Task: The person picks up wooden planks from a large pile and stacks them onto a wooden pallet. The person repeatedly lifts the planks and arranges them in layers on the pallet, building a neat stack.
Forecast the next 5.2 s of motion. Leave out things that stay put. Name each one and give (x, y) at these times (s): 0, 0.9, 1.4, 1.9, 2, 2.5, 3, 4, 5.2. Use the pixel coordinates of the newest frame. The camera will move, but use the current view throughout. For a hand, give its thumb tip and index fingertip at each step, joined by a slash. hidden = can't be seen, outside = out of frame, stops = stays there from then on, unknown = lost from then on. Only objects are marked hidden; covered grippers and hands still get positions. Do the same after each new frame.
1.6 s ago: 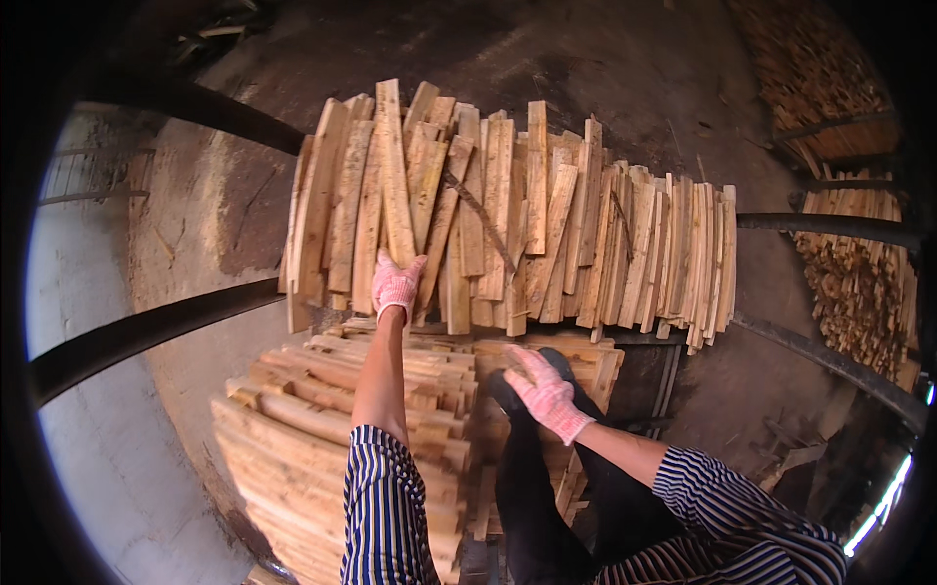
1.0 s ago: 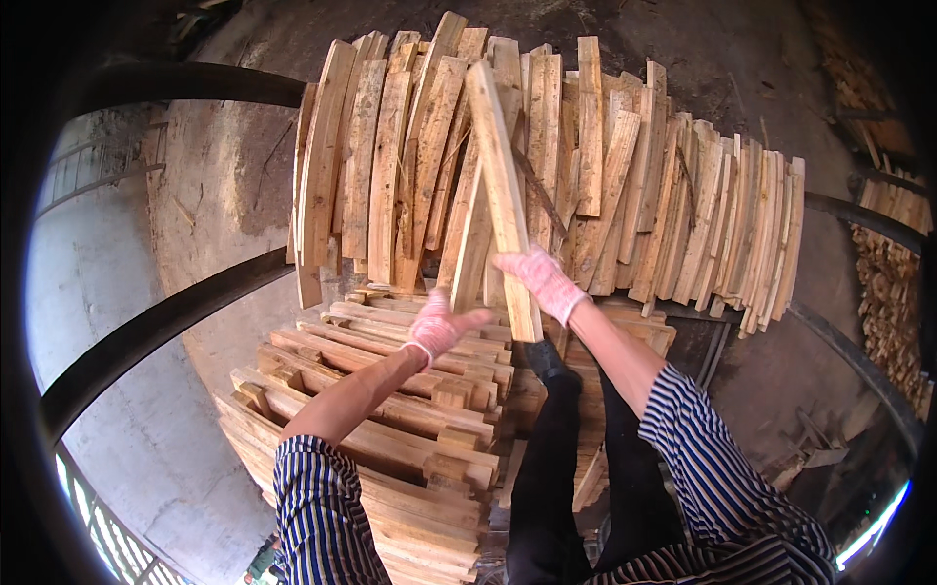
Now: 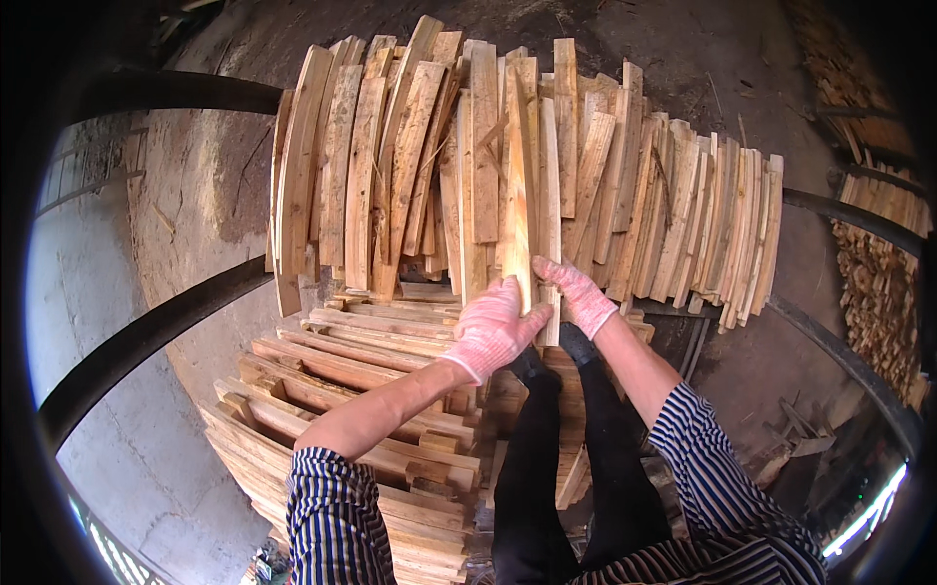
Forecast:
bundle of wooden planks: (527, 212) (563, 240) (585, 247) (568, 273) (565, 290) (621, 356) hidden outside (388, 574)
left hand: (545, 310)/(508, 289) (544, 367)/(535, 324) (511, 214)/(454, 215) (549, 292)/(532, 307) (525, 282)/(538, 311) (647, 473)/(556, 405) unknown
right hand: (535, 261)/(527, 256) (554, 287)/(545, 281) (589, 304)/(587, 275) (594, 330)/(595, 292) (580, 315)/(569, 307) (668, 448)/(650, 378) outside outside (342, 543)/(309, 523)

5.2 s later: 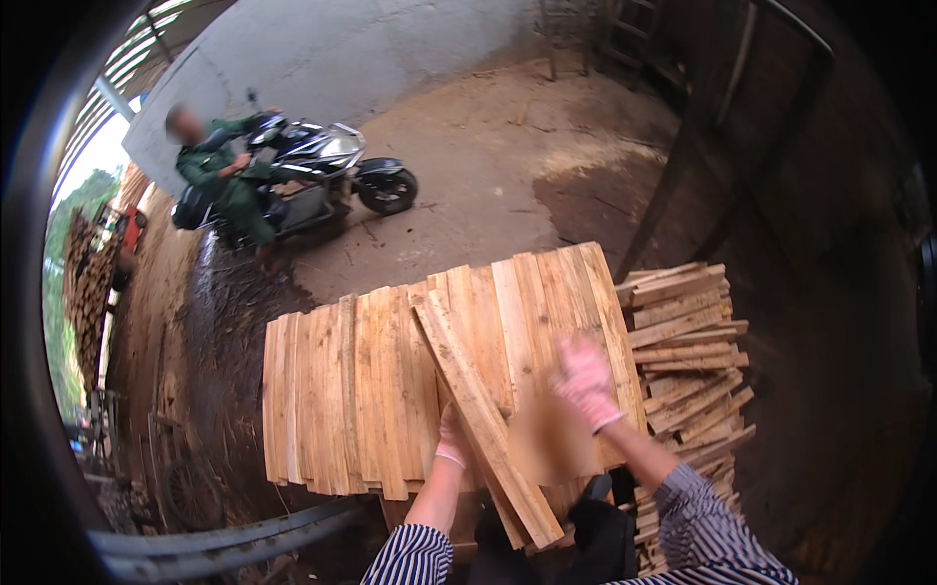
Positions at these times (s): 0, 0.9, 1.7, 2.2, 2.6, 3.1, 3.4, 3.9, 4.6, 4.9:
bundle of wooden planks: (483, 421) (445, 346) (455, 401) (534, 438) (538, 433) (541, 300) (530, 285) (513, 278) (520, 272) (520, 272)
pale wooden plank: hidden hidden (343, 375) (360, 408) (364, 412) (322, 346) (347, 324) stops
flat wooden plank: hidden hidden hidden hidden hidden (488, 425) (488, 425) (488, 425) (358, 426) (388, 452)
left hand: (452, 401)/(485, 391) (401, 417)/(403, 376) (336, 425)/(357, 417) (353, 445)/(328, 407) (352, 437)/(341, 403) (307, 359)/(314, 330) (340, 336)/(347, 307) (338, 331)/(332, 295) (371, 511)/(402, 517) (462, 493)/(453, 480)
right hand: (553, 377)/(555, 344) (416, 424)/(429, 363) (435, 446)/(470, 406) (527, 453)/(526, 429) (525, 448)/(517, 423) (528, 309)/(509, 281) (510, 284)/(499, 274) (490, 300)/(476, 265) (395, 449)/(379, 420) (396, 433)/(408, 399)

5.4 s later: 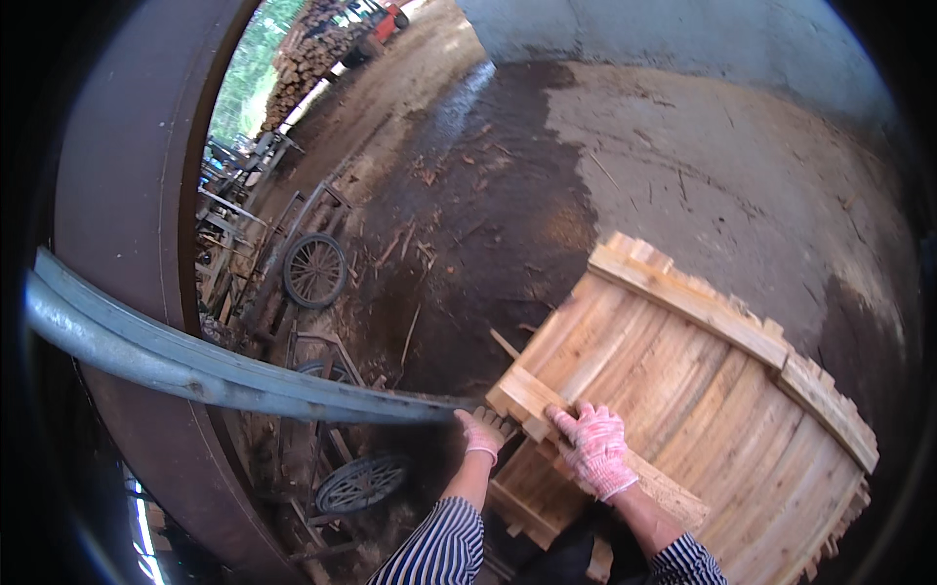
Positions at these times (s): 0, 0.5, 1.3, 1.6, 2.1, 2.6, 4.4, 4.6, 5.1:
flat wooden plank: (593, 446) (575, 434) (645, 506) hidden hidden hidden hidden hidden hidden
left hand: (457, 408)/(487, 405) (480, 395)/(501, 394) (673, 445)/(676, 412) outside outside (725, 583)/(738, 564) outside outside outside
right hand: (560, 441)/(554, 411) (542, 429)/(535, 404) (610, 562)/(628, 545) (660, 573)/(673, 562) outside outside outside outside outside

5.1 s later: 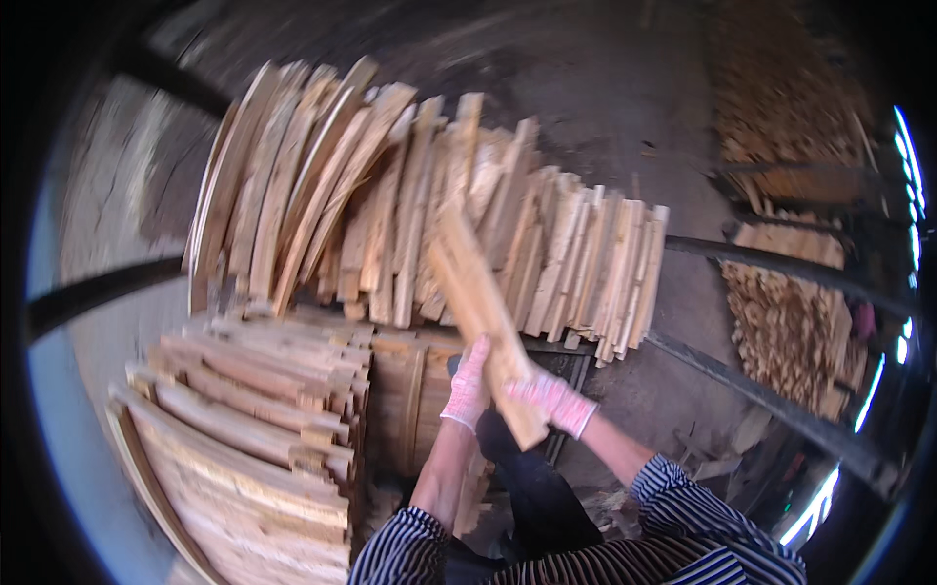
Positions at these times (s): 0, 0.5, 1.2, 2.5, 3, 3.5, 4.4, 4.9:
small bundle of wooden planks: (486, 322) (579, 383) (537, 341) (487, 273) (491, 272) (481, 344) outside outside
left hand: (493, 342)/(497, 342) (541, 363)/(544, 363) (541, 342)/(526, 335) (424, 293)/(384, 286) (405, 300)/(377, 291) (534, 413)/(528, 396) outside outside
right hand: (510, 382)/(507, 372) (583, 422)/(572, 420) (673, 362)/(681, 287) (499, 301)/(485, 305) (507, 300)/(490, 306) (524, 372)/(510, 370) outside outside

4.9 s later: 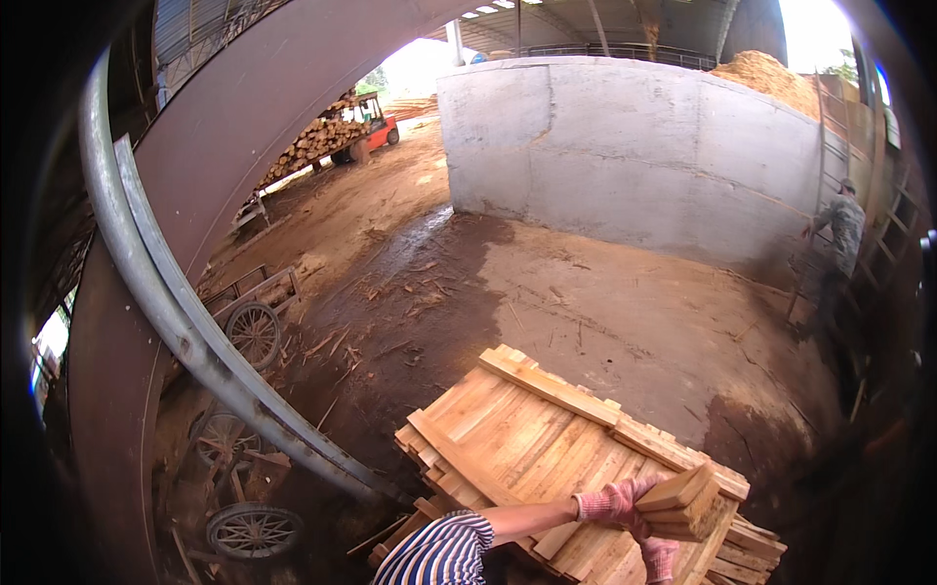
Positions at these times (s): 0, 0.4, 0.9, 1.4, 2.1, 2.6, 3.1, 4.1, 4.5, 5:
small bundle of wooden planks: (678, 512) (656, 508) (585, 525) (634, 500) outside (600, 579) (604, 566) (610, 575) (619, 568) (619, 568)
yellowish wooden planks: hidden hidden hidden (586, 419) (457, 460) (454, 473) (463, 476) (474, 465) (523, 509) (523, 509)
left hand: (646, 531)/(669, 490) (613, 532)/(639, 493) (564, 540)/(579, 517) (600, 477)/(606, 439) (453, 475)/(470, 452) (454, 468)/(472, 462) (456, 479)/(471, 465) (465, 481)/(484, 459) (498, 374)/(480, 358) (574, 387)/(556, 359)
right hand: (627, 526)/(650, 495) (608, 525)/(627, 500) (586, 527)/(603, 504) (635, 551)/(664, 522) outside outside/(608, 557) (614, 565)/(614, 550) (605, 580)/(623, 552) outside/(598, 579) outside

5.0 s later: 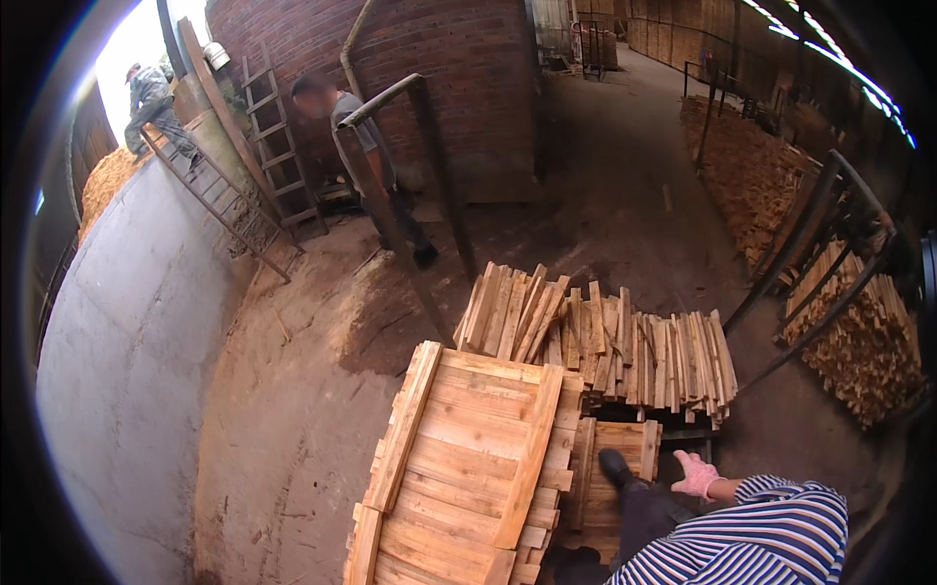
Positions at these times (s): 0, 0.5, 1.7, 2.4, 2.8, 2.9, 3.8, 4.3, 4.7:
bunch of wooden slats: hidden hidden (591, 319) (593, 342) (597, 346) (607, 351) (586, 349) (614, 321) (624, 358)
left hand: (348, 570)/outside (503, 421)/(462, 431) (592, 355)/(581, 355) (602, 378)/(582, 369) (608, 372)/(592, 381) (602, 367)/(596, 377) (580, 373)/(571, 386) (623, 331)/(622, 346) (638, 357)/(634, 375)
right hand: (674, 490)/(680, 455) (683, 397)/(689, 372) (644, 390)/(650, 379) (674, 414)/(685, 407) (605, 382)/(619, 395) (607, 377)/(613, 392) (586, 372)/(596, 383) (630, 334)/(625, 343) (633, 360)/(625, 371)

